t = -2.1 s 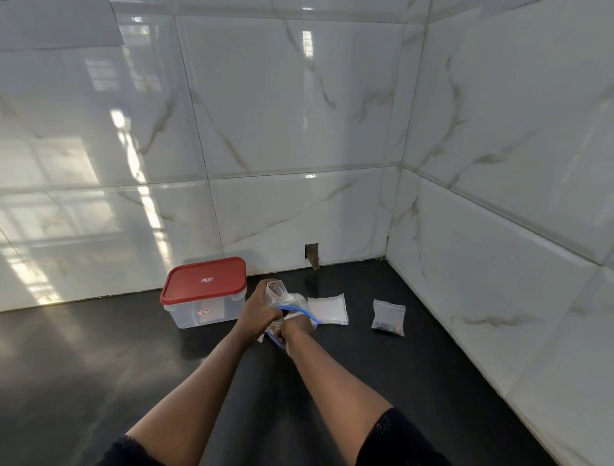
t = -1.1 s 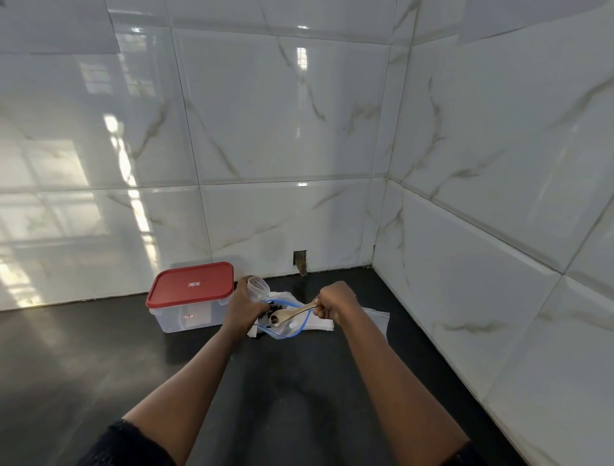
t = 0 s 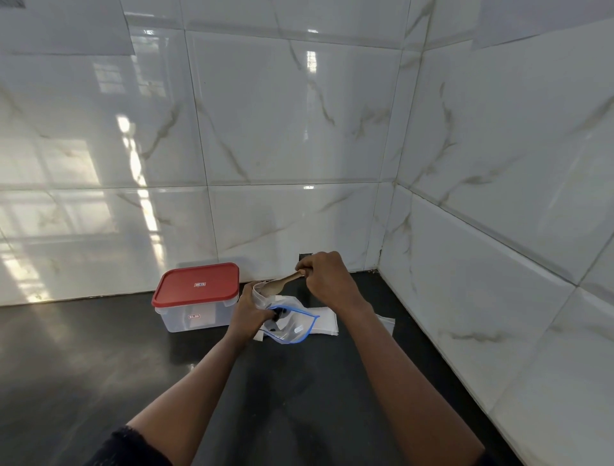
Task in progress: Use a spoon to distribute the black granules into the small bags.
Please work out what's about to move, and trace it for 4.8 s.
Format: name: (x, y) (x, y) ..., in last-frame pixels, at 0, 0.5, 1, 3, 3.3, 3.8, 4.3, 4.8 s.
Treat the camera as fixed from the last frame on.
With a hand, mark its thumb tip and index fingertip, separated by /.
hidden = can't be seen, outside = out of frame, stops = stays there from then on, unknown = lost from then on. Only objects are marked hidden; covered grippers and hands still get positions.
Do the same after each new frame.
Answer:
small wooden spoon: (282, 282) (288, 320) (274, 331) (265, 330) (266, 330) (283, 321) (296, 331) (290, 326)
right hand: (307, 268)/(297, 263) (305, 301)/(299, 294) (288, 351)/(279, 346) (280, 321)/(281, 320) (274, 325)/(275, 322) (297, 318)/(298, 312) (310, 315)/(309, 314) (311, 316)/(312, 314)

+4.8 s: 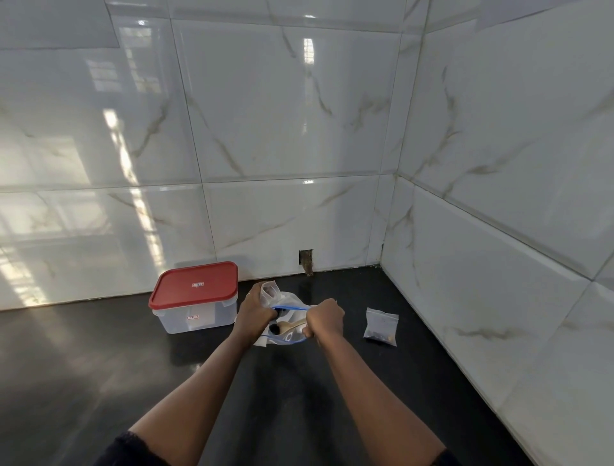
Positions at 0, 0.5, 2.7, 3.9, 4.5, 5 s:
small wooden spoon: (291, 326) (308, 321) (271, 318) (270, 318) (260, 319) (271, 302)
large clear bag with blue zipper: (285, 321) (288, 321) (276, 310) (282, 310) (275, 313) (274, 310)
small clear zip bag: (270, 293) (268, 293) (264, 283) (269, 285) (259, 289) (257, 285)
left hand: (277, 314)/(269, 287) (277, 313)/(268, 286) (272, 294)/(268, 277) (279, 295)/(273, 277) (271, 301)/(264, 280) (263, 296)/(261, 275)
right hand: (312, 315)/(312, 313) (333, 303)/(329, 306) (280, 307)/(279, 306) (292, 308)/(289, 308) (273, 302)/(279, 303) (281, 309)/(279, 309)

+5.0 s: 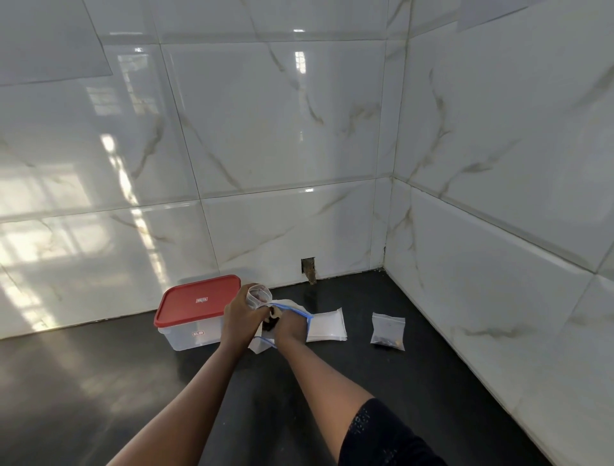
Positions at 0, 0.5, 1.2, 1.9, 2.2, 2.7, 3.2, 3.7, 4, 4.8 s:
small wooden spoon: (274, 313) (268, 320) (264, 328) (267, 329) (273, 327) (293, 322) (316, 310) (294, 285) (287, 285) (301, 300)
large clear bag with blue zipper: (277, 322) (275, 319) (273, 322) (279, 323) (278, 322) (288, 323) (293, 322) (297, 322) (294, 323) (287, 321)
small clear zip bag: (259, 297) (259, 295) (254, 297) (261, 297) (262, 295) (270, 293) (271, 296) (273, 300) (270, 299) (265, 297)
left hand: (266, 308)/(263, 288) (268, 305)/(261, 285) (264, 307)/(257, 287) (272, 306)/(264, 288) (271, 304)/(264, 285) (280, 303)/(271, 282) (283, 306)/(271, 285) (287, 311)/(272, 289) (284, 311)/(271, 287) (275, 307)/(267, 288)
right hand: (285, 320)/(283, 320) (263, 331)/(272, 317) (273, 323)/(277, 316) (279, 314)/(280, 314) (285, 318)/(297, 314) (310, 314)/(309, 310) (351, 299)/(339, 300) (320, 277)/(314, 278) (308, 274)/(300, 269) (317, 293)/(310, 287)

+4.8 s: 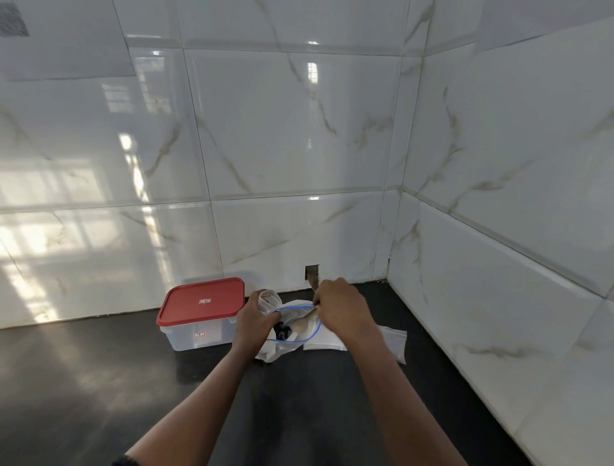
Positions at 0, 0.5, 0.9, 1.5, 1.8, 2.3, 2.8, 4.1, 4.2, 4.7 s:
small wooden spoon: (306, 307) hidden hidden hidden hidden (275, 336) (275, 335) (304, 291) (300, 294) (287, 294)
left hand: (279, 313)/(273, 293) (283, 299)/(277, 280) (260, 329)/(266, 298) (268, 315)/(272, 290) (271, 316)/(274, 290) (273, 318)/(274, 291) (275, 316)/(275, 288) (282, 322)/(274, 295) (283, 323)/(275, 296) (277, 320)/(269, 295)
right hand: (323, 301)/(316, 295) (282, 315)/(275, 313) (298, 328)/(291, 324) (293, 334)/(294, 327) (301, 329)/(300, 326) (288, 330)/(293, 329) (291, 327)/(291, 327) (332, 286)/(332, 286) (323, 290)/(321, 288) (305, 285)/(300, 281)

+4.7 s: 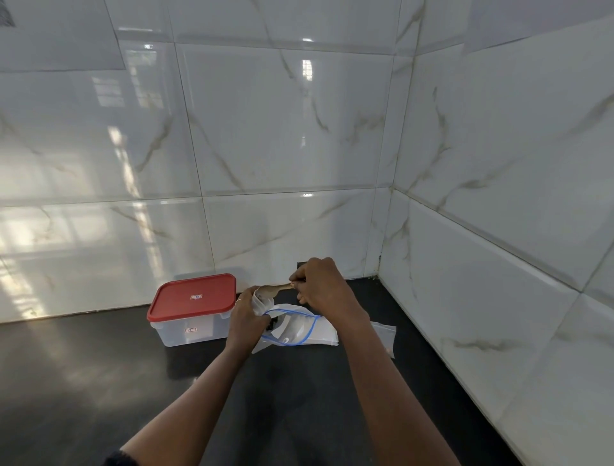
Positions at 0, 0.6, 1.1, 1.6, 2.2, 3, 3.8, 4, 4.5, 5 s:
small wooden spoon: (276, 288) (287, 324) (288, 349) (304, 357) stops
large clear bag with blue zipper: (288, 326) (285, 329) (279, 330) (268, 344) stops
small clear zip bag: (263, 301) (265, 304) (271, 314) (296, 308) (320, 325) (345, 331) (350, 344) (351, 345) (368, 346) (383, 346)
left hand: (268, 316)/(260, 291) (269, 322)/(265, 295) (289, 336)/(271, 300) (284, 284)/(283, 274) (311, 301)/(312, 300) (334, 314)/(337, 313) (349, 327)/(348, 327) (349, 327)/(350, 330) (354, 323)/(355, 324) (363, 327)/(365, 327)
right hand: (295, 280)/(291, 277) (304, 317)/(303, 318) (308, 323)/(310, 319) (298, 295)/(303, 288) (335, 310)/(338, 302) (365, 312)/(358, 310) (355, 331)/(354, 325) (358, 330)/(356, 324) (389, 336)/(383, 330) (396, 337)/(396, 337)

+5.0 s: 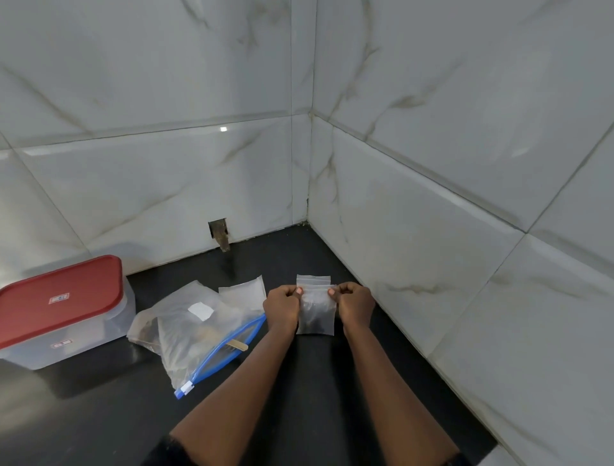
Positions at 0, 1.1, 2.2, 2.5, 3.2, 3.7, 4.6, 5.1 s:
small wooden spoon: (230, 341) (230, 341) (230, 341) (230, 341) (230, 341) (230, 341) (212, 391) (184, 362)
large clear bag with blue zipper: (195, 332) (195, 332) (195, 332) (195, 332) (195, 332) (195, 332) (184, 356) (188, 327)
small clear zip bag: hidden (259, 291) (249, 288) (251, 299) (251, 316) (252, 300) (210, 338) (154, 301)
left hand: (295, 289)/(297, 287) (243, 280)/(237, 269) (248, 271)/(252, 275) (246, 285)/(254, 292) (248, 290)/(243, 304) (268, 323)/(252, 270) (216, 373)/(212, 311) (163, 317)/(149, 287)
right hand: (331, 292)/(331, 292) (268, 298)/(271, 294) (247, 289)/(253, 282) (254, 287)/(258, 279) (262, 287)/(252, 279) (250, 300)/(248, 277) (230, 390)/(237, 379) (204, 352)/(214, 340)

